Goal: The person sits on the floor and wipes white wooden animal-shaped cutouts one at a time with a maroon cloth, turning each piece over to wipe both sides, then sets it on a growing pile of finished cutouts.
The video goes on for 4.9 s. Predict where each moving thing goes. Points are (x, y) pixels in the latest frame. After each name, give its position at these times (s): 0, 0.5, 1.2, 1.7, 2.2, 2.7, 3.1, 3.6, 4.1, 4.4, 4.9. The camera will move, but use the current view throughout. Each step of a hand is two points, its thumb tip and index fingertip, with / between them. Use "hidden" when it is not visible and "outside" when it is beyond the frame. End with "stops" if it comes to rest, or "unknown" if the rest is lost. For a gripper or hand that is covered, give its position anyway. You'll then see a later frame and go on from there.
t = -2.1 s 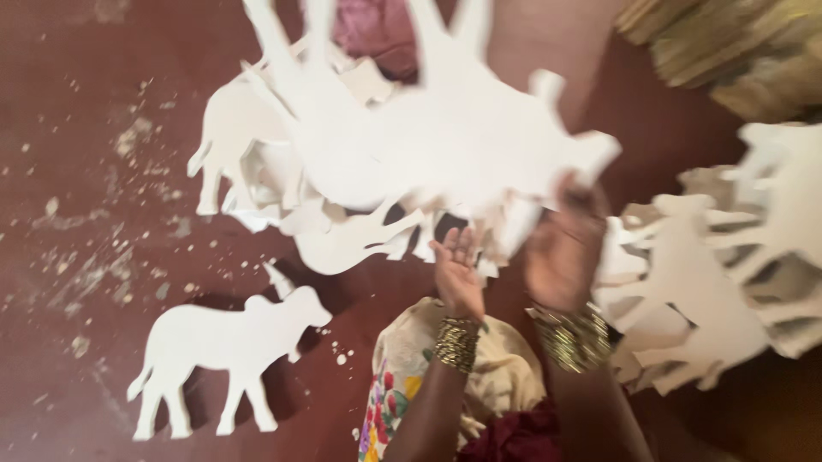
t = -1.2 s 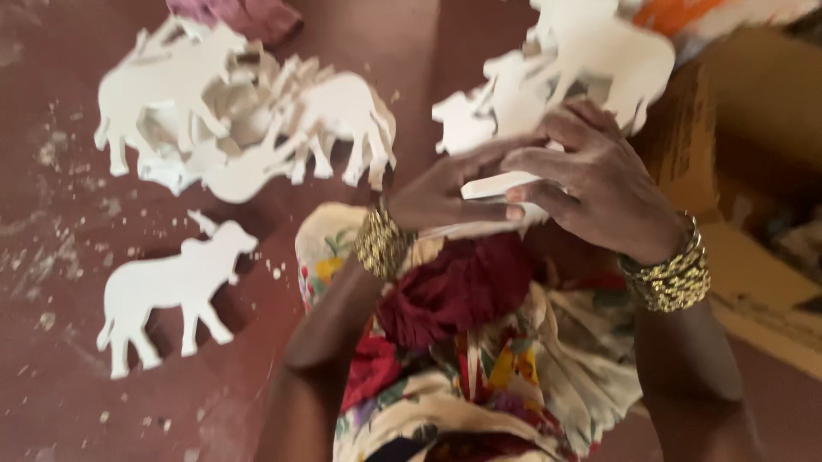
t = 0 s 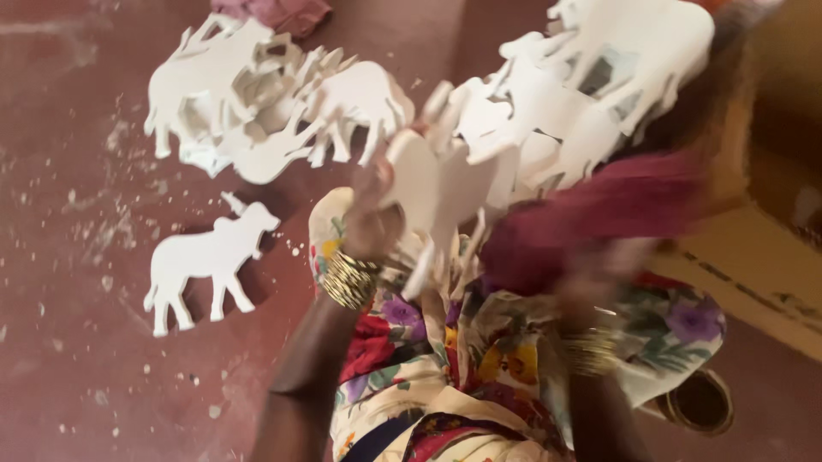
white wooden bull cutout: (450, 190) (429, 208) (454, 214) (457, 220) (452, 221) (483, 198) (446, 215) (430, 198) (453, 207) (410, 185) (413, 190)
maroon cloth: (591, 218) (500, 194) (520, 261) (490, 264) (540, 256) (475, 271) (484, 237) (480, 260) (470, 262) (485, 261) (515, 246)
left hand: (385, 172)/(423, 131) (380, 208)/(408, 153) (389, 191)/(444, 165) (429, 206)/(463, 177) (518, 315)/(505, 212) (470, 218)/(480, 189) (380, 204)/(424, 171) (306, 176)/(361, 142) (355, 191)/(405, 156) (264, 157)/(329, 123) (259, 155)/(323, 122)
right hand: (602, 241)/(608, 219) (466, 207)/(480, 189) (544, 260)/(546, 233) (464, 255)/(479, 232) (548, 268)/(557, 234) (433, 313)/(413, 304) (465, 234)/(477, 203) (430, 274)/(430, 255) (423, 285)/(417, 272) (510, 248)/(510, 240) (486, 251)/(482, 239)

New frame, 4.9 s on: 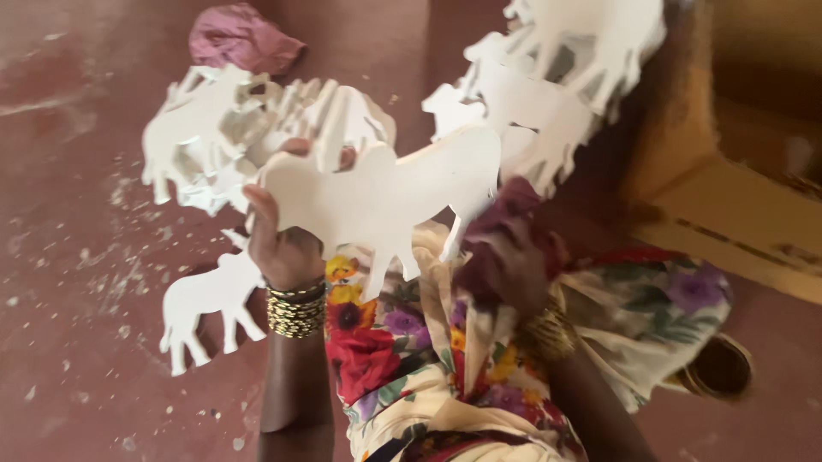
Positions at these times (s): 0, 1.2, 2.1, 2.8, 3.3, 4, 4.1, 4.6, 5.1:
white wooden bull cutout: (392, 195) (428, 209) (457, 206) (436, 231) (402, 232) (468, 255) (461, 256) (474, 257) (501, 284)
maroon cloth: (507, 237) (524, 251) (508, 279) (500, 292) (530, 246) (527, 213) (513, 214) (533, 251) (566, 225)
left hand: (239, 181)/(298, 144) (383, 191)/(445, 189) (401, 213)/(456, 220) (395, 207)/(450, 216) (344, 203)/(416, 200) (490, 264)/(496, 232) (484, 265)/(496, 226) (498, 279)/(505, 259) (533, 298)/(545, 256)
right hand: (480, 246)/(474, 235) (478, 293)/(478, 278) (409, 311)/(404, 284) (435, 349)/(414, 325) (526, 245)/(547, 208) (507, 235)/(516, 212) (467, 248)/(465, 222) (510, 256)/(506, 238) (535, 253)/(533, 239)

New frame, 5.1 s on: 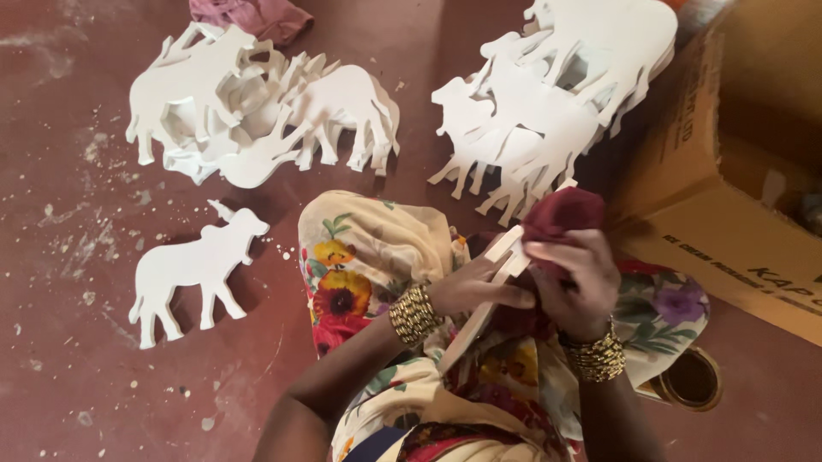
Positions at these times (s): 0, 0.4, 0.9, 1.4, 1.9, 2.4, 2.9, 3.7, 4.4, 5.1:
white wooden bull cutout: (495, 282) (499, 266) (485, 229) (463, 249) (340, 196) (430, 180) outside (611, 20) (625, 27) (625, 27)
maroon cloth: (559, 231) (550, 273) (511, 267) (507, 306) (504, 273) (469, 295) stops
left hand: (526, 299)/(539, 259) (497, 244)/(517, 229) (465, 218)/(500, 208) (463, 201)/(487, 211) (252, 153)/(299, 126) (329, 131)/(384, 123) (484, 24)/(488, 23) (565, 49)/(542, 48) (534, 101)/(521, 87) (369, 161)/(352, 163)
right hand: (536, 255)/(539, 240) (558, 272)/(573, 262) (480, 302)/(456, 286) (450, 384)/(431, 378) (440, 332)/(439, 303) (525, 222)/(524, 209) (651, 89)/(637, 89) (618, 122)/(629, 111) (585, 116)/(646, 104) (438, 180)/(442, 163)

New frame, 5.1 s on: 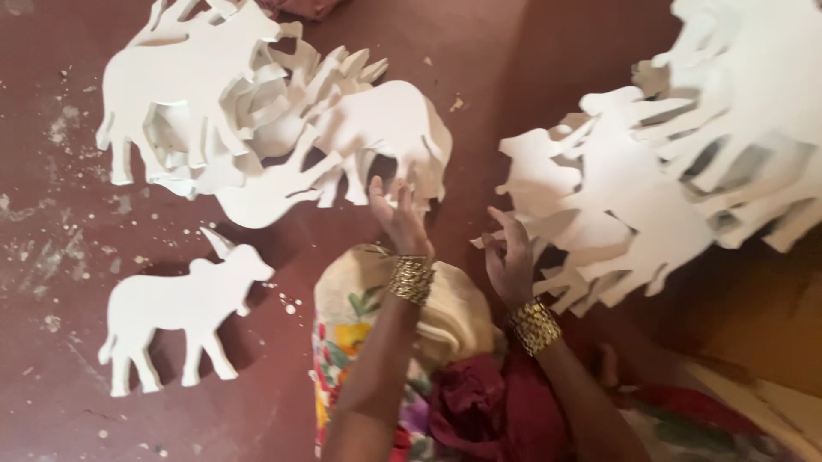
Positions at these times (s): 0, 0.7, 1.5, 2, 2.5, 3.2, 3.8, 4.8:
white wooden bull cutout: (186, 71) (186, 71) (216, 58) (527, 212) (561, 222) (471, 247) (451, 294) (456, 271)
maroon cloth: (495, 408) (495, 408) (495, 408) (495, 408) (495, 408) outside (488, 365) outside
left hand: (402, 185)/(380, 178) (309, 204)/(332, 182) (330, 203)/(358, 172) (391, 206)/(455, 190) (423, 251)/(501, 235) (395, 271)/(421, 257) (433, 311)/(442, 306) (388, 331)/(415, 319)
right hand: (483, 234)/(491, 211) (316, 166)/(314, 134) (310, 157)/(303, 156) (596, 319)/(586, 297) (618, 334)/(622, 316) (700, 447)/(712, 407) (514, 320)/(561, 282) outside

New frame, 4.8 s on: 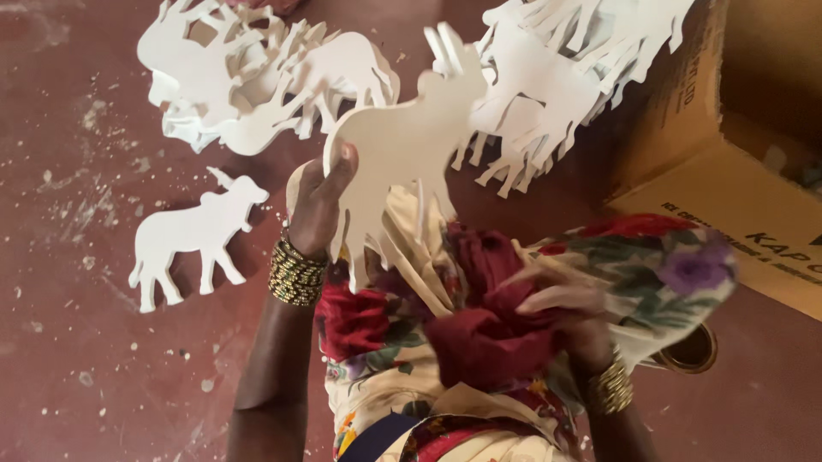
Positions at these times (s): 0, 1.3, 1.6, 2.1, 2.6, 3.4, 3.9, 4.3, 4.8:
white wooden bull cutout: (405, 141) (444, 203) (452, 188) (397, 198) (371, 184) (501, 150) (421, 122) (330, 124) (396, 200)
maroon cloth: (495, 321) (436, 244) (458, 200) (520, 188) (456, 238) (450, 249) (450, 249) (450, 249) (557, 223)
left hand: (347, 149)/(374, 165) (406, 190)/(421, 209) (408, 196)/(423, 193) (329, 189)/(356, 199) (290, 164)/(307, 197) (388, 132)/(368, 90) (428, 152)/(372, 100) (294, 183)/(273, 79) (336, 241)/(359, 154)
right hand: (534, 306)/(521, 301) (447, 246)/(439, 222) (393, 244)/(424, 193) (533, 190)/(550, 156) (448, 297)/(432, 258) (532, 175)/(525, 160) (411, 172)/(424, 135) (421, 305)/(411, 241) (533, 263)/(566, 211)

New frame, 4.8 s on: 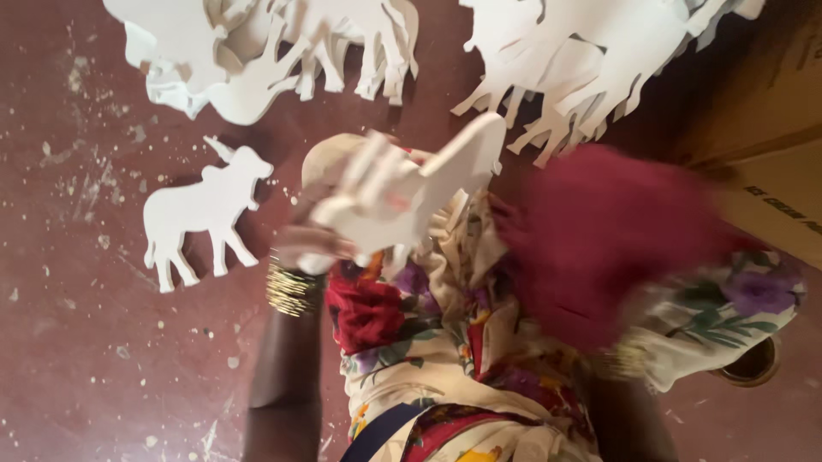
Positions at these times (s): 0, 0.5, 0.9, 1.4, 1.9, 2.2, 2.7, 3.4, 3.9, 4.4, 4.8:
white wooden bull cutout: (411, 193) (393, 194) (413, 176) (447, 200) (467, 244) (459, 207) (434, 206) (458, 144) (388, 169) (425, 123) (541, 91)
maroon cloth: (610, 244) (477, 144) (445, 237) (498, 199) (518, 200) (513, 217) (504, 164) (446, 265) (439, 263) (442, 271) (442, 271)
left hand: (342, 247)/(366, 134) (354, 245)/(367, 144) (374, 225)/(373, 123) (476, 273)/(465, 127) (468, 283)/(503, 191) (434, 288)/(463, 184) (401, 276)/(425, 170) (449, 149)/(453, 99) (333, 181)/(347, 120) (282, 156)/(289, 148) (395, 71)/(431, 78)
right hand: (572, 272)/(620, 206) (461, 154)/(498, 120) (447, 264)/(444, 234) (478, 222)/(481, 189) (516, 209)/(510, 185) (498, 194)/(505, 140) (499, 156)/(517, 111) (428, 261)/(428, 231) (417, 331)/(405, 301) (644, 155)/(624, 127) (637, 151)/(637, 135)

